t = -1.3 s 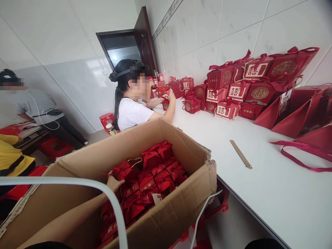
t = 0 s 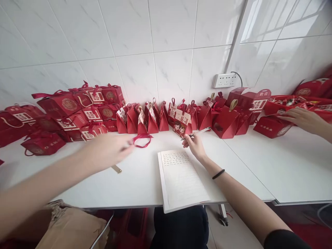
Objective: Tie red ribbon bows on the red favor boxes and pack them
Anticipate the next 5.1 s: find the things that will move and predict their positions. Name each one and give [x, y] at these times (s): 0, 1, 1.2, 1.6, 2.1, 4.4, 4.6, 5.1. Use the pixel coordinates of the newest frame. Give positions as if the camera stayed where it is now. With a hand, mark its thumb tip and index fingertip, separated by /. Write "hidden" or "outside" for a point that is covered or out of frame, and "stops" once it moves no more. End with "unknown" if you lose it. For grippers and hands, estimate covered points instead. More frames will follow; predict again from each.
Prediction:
red favor box with ribbon bow: [107, 113] [107, 113] [107, 113] [107, 113] [107, 113] [96, 104] [90, 88] [167, 122]
black and clear pen: [196, 134] [201, 145] [200, 146] [201, 145] [202, 144] [190, 151] stops
left hand: [136, 144]/[133, 146] [189, 157]/[185, 155] [189, 157]/[185, 156] [189, 158]/[185, 156] [190, 158]/[186, 156] [106, 108]/[85, 105] [103, 98]/[75, 88] [174, 132]/[153, 121]
right hand: [184, 133]/[187, 139] [190, 154]/[197, 156] [190, 155]/[197, 157] [191, 155]/[198, 156] [192, 150]/[199, 153] unknown

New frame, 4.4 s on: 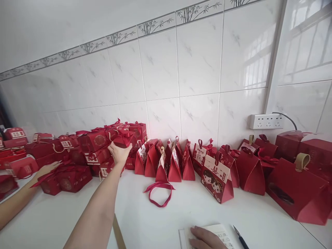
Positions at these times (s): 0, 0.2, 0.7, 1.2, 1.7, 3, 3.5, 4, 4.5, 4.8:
red favor box with ribbon bow: [123, 140] [122, 128] [205, 191] [220, 195] [214, 204] [211, 204] [212, 206] [216, 211] [213, 204] [212, 210]
left hand: [131, 144]/[114, 140] [131, 136]/[111, 128] [214, 201]/[181, 175] [199, 210]/[197, 194] [195, 193]/[195, 198] [201, 207]/[200, 216] [202, 198]/[191, 185] [209, 197]/[194, 181] [210, 198]/[194, 181] [209, 199]/[193, 185]

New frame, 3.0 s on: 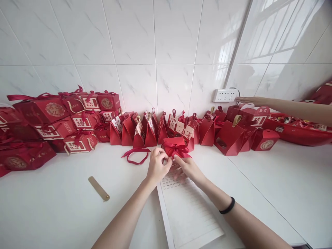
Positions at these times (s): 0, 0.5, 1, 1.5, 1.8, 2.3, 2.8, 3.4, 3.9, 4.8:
red favor box with ribbon bow: [175, 148] [174, 148] [175, 151] [175, 149] [175, 152] [172, 154] stops
left hand: [170, 157]/[168, 163] [171, 151]/[163, 143] [175, 150]/[166, 141] [176, 151]/[165, 142] [175, 152]/[165, 145] [172, 153]/[163, 145] stops
right hand: [171, 155]/[171, 166] [171, 156]/[173, 166] [168, 162]/[173, 171] [169, 163]/[172, 173] [169, 168]/[173, 178] [166, 172]/[168, 183] [166, 173]/[168, 184] [166, 178]/[171, 187] [183, 151]/[186, 159] [181, 164]/[187, 168]

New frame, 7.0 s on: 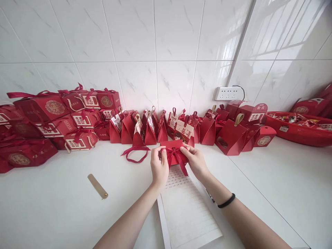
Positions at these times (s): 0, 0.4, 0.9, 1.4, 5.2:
left hand: [163, 149]/[165, 149] [161, 151]/[161, 153] [163, 151]/[162, 156] [160, 151]/[159, 149] unknown

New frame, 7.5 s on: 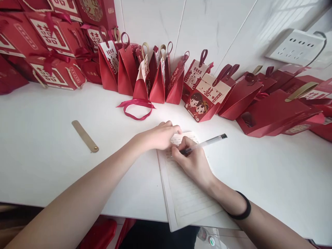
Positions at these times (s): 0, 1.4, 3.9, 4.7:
red favor box with cream label and bow: [57, 73] [57, 73] [46, 76] [199, 110]
black and clear pen: [203, 144] [226, 133] [201, 147] [201, 147]
left hand: [171, 146]/[181, 137] [174, 155]/[182, 134] [67, 82]/[16, 76] [195, 130]/[175, 98]
right hand: [174, 149]/[183, 155] [192, 129]/[198, 138] [170, 150]/[165, 155] [207, 126]/[200, 109]

